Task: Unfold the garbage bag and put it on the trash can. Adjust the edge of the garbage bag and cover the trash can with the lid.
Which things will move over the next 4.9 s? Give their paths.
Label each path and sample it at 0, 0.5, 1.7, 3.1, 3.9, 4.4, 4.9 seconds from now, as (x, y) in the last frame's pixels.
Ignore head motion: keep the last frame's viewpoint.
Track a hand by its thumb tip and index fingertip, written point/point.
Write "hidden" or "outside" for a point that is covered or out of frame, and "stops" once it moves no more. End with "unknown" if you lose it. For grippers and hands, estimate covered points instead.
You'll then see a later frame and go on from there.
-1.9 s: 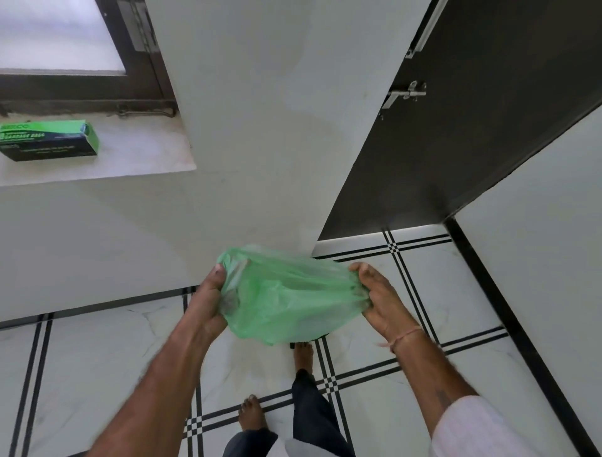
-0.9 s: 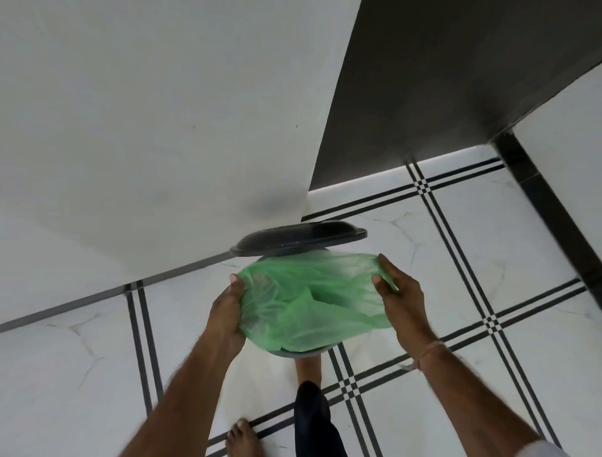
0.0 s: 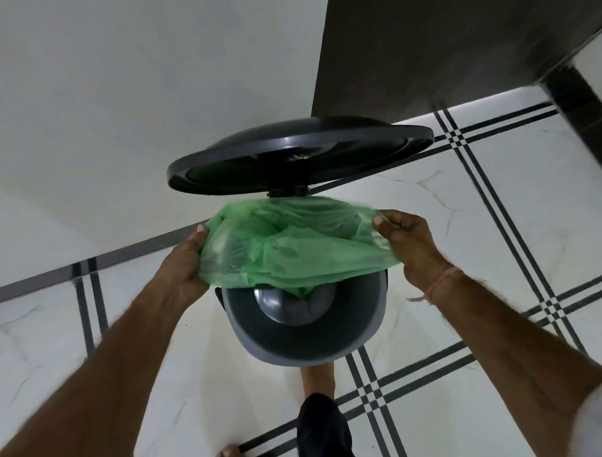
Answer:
green plastic garbage bag: (297, 245) (304, 298) (310, 305) (312, 306) (321, 283) (320, 288) (320, 289)
left hand: (208, 224)/(228, 227) (222, 257)/(235, 257) (227, 346)/(231, 354) (227, 318)/(234, 320) (220, 273)/(235, 299) stops
right hand: (376, 220)/(372, 215) (386, 234)/(393, 235) (396, 335)/(384, 334) (401, 323)/(391, 330) (271, 304)/(287, 269) (275, 325)/(291, 285) (294, 303)/(304, 293)

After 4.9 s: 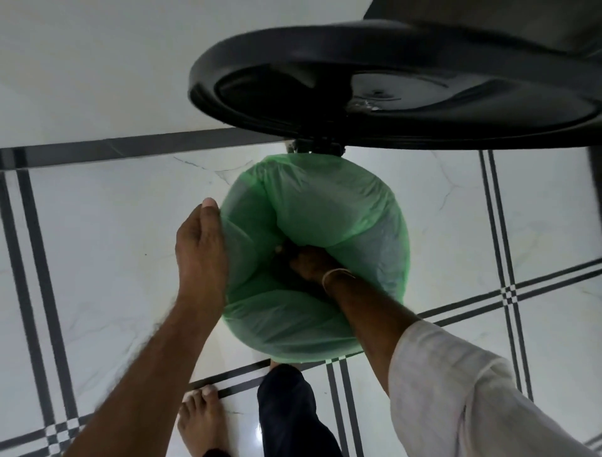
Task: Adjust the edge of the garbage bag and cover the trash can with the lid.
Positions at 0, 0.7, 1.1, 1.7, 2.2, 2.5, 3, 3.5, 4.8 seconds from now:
green plastic garbage bag: (315, 241) (308, 258) (304, 255) (311, 256) (310, 255) (307, 253) (305, 250) (312, 253) (310, 253)
left hand: (208, 199)/(217, 233) (254, 154)/(256, 182) (262, 161)/(264, 176) (212, 256)/(217, 250) (194, 264)/(227, 274) (229, 286)/(244, 281) (246, 321)/(248, 321) (214, 300)/(238, 304) (210, 266)/(231, 268)
right hand: (278, 251)/(288, 242) (391, 183)/(387, 203) (374, 181)/(366, 200) (401, 268)/(394, 280) (408, 281)/(383, 285) (380, 302)/(367, 302) (359, 325)/(359, 320) (386, 311)/(369, 309) (408, 273)/(376, 272)

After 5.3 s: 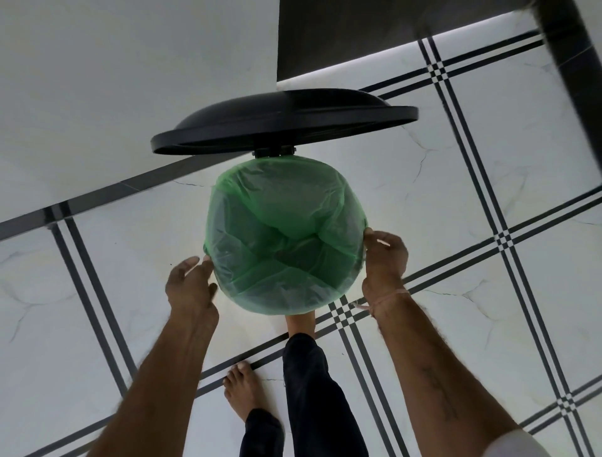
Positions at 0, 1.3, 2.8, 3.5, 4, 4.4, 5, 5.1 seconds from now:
left hand: (213, 261)/(205, 257) (229, 174)/(235, 187) (222, 176)/(232, 194) (224, 177)/(234, 193) (223, 173)/(235, 193) (228, 176)/(240, 187) (195, 230)/(208, 247) (210, 250)/(222, 252)
right hand: (367, 230)/(369, 233) (334, 159)/(327, 176) (275, 182)/(277, 182) (232, 247)/(232, 237) (297, 231)/(300, 232) (336, 163)/(332, 179) (371, 235)/(358, 247) (366, 245)/(347, 250)

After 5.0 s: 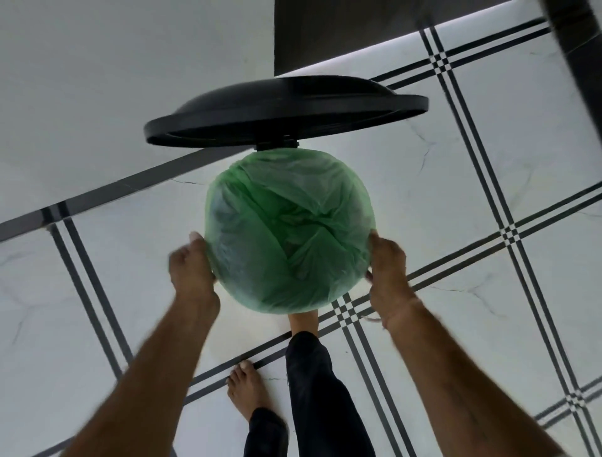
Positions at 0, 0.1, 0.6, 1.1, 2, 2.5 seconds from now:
green plastic garbage bag: (290, 231) (289, 233) (289, 233) (287, 234) (291, 254) hidden
black trash can lid: (286, 111) (286, 111) (286, 111) (286, 111) (285, 121) (288, 232)
left hand: (192, 230)/(206, 247) (208, 251)/(220, 252) (215, 270)/(238, 270) (237, 295)/(249, 296) (207, 72)/(202, 98) (277, 277)/(219, 237)
right hand: (373, 232)/(360, 245) (368, 242)/(348, 248) (365, 263)/(343, 266) (362, 272)/(333, 278) (357, 73)/(355, 86) (306, 275)/(335, 225)

